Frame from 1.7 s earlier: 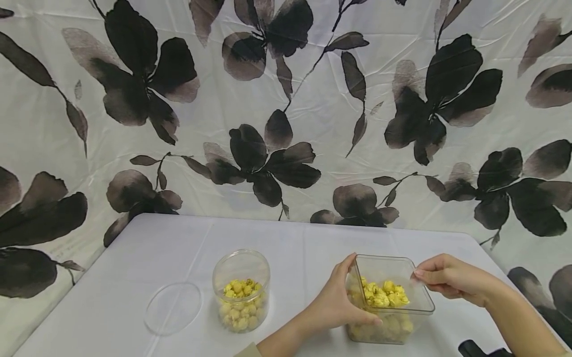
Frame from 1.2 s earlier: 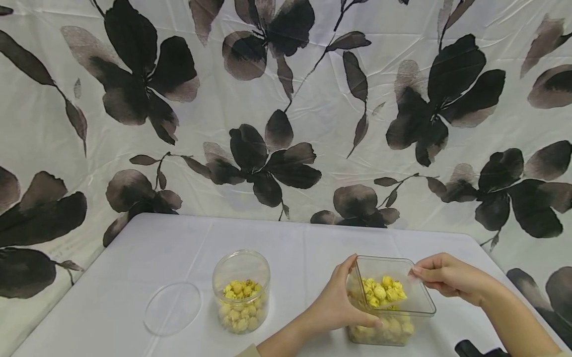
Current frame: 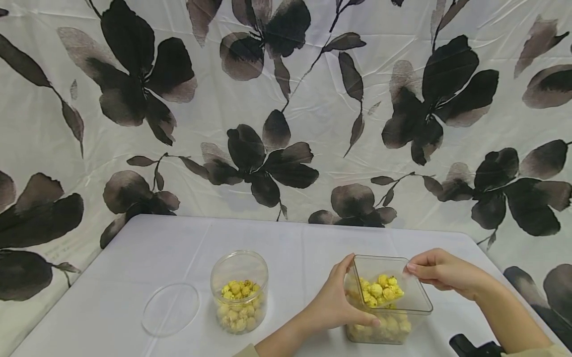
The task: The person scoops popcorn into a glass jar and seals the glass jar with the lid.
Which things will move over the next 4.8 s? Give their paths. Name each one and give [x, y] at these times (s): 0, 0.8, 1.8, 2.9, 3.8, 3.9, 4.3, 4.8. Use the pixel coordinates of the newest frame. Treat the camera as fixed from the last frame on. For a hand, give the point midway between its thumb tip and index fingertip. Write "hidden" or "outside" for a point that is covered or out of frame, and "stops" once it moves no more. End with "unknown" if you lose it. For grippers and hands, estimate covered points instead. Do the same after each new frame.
translucent plastic scoop: [388, 286] [392, 287] [394, 290] [394, 288] [396, 281] [395, 280] [396, 276] [396, 271]
right hand: [398, 271] [404, 271] [405, 276] [408, 276] [414, 273] [414, 272] [416, 269] [416, 266]

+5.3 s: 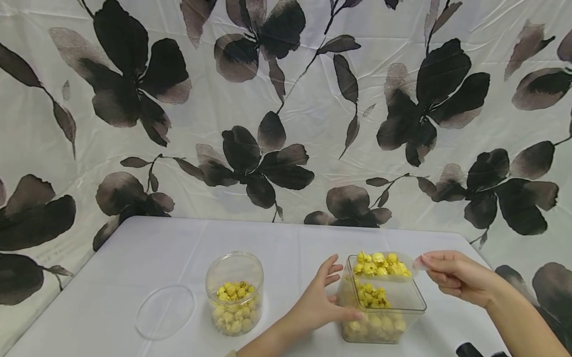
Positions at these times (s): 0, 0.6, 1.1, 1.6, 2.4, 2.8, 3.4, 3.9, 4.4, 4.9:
translucent plastic scoop: [389, 268] [379, 255] [363, 246] [346, 240] [290, 246] [261, 259] [253, 263] [278, 240] [307, 231] [328, 228]
left hand: [341, 276] [321, 268] [277, 259] [228, 256] [217, 272] [221, 278] [221, 279] [222, 279] [221, 279] [216, 269]
right hand: [409, 262] [399, 252] [384, 244] [367, 237] [313, 236] [281, 242] [266, 247] [301, 230] [331, 223] [351, 222]

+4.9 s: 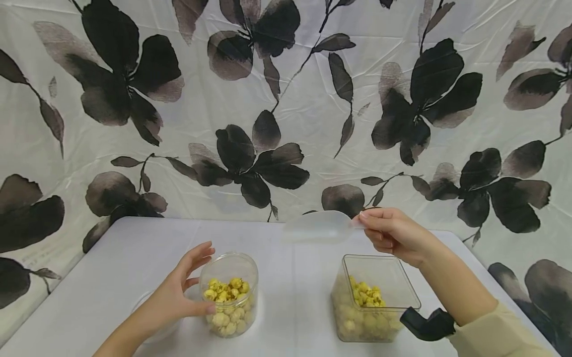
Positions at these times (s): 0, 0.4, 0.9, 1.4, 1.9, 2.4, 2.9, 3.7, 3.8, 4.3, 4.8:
translucent plastic scoop: [323, 227] [341, 224] [362, 228] [375, 233] [388, 239] [393, 245] [389, 272] [380, 285] stops
left hand: [210, 270] [218, 257] [238, 254] [282, 269] [311, 270] [332, 277] [344, 279] stops
right hand: [346, 221] [365, 222] [386, 227] [397, 230] [407, 234] [411, 238] [396, 258] [376, 271] stops

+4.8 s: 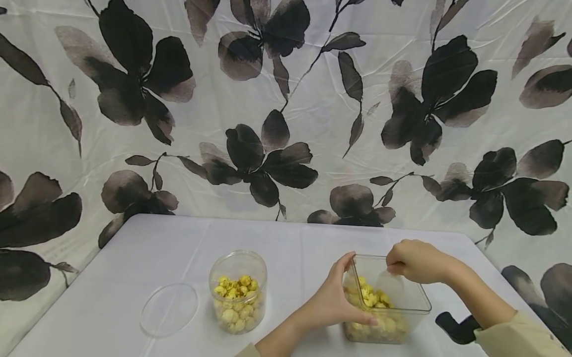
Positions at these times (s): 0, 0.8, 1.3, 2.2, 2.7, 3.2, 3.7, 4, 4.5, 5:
right hand: [387, 270] [384, 274] [387, 276] [386, 280] [395, 284] [395, 280] [403, 285] [400, 278] [394, 268] [404, 275]

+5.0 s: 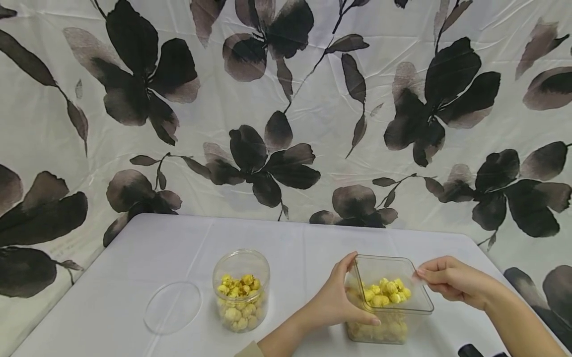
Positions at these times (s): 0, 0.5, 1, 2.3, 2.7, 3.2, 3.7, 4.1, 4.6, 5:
translucent plastic scoop: [394, 291] [398, 294] [397, 292] [398, 282] [399, 280] [402, 278] [403, 274] [402, 270] [402, 267] [400, 265]
right hand: [406, 276] [414, 282] [416, 281] [421, 276] [423, 275] [425, 273] [426, 270] [425, 266] [425, 264] [423, 262]

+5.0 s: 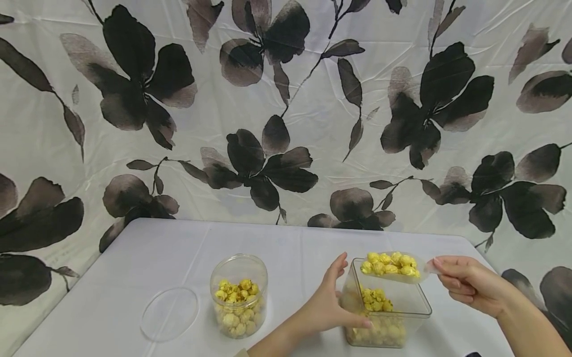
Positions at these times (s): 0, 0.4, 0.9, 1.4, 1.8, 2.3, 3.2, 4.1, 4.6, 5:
translucent plastic scoop: [398, 268] [395, 264] [387, 259] [376, 252] [365, 247] [349, 242] [304, 246] [269, 260] [261, 261] [258, 263]
left hand: [349, 280] [342, 274] [330, 267] [313, 262] [282, 255] [234, 251] [222, 272] [227, 280] stops
right hand: [421, 265] [419, 261] [412, 256] [401, 249] [389, 245] [371, 240] [328, 239] [290, 247] [276, 245] [271, 246]

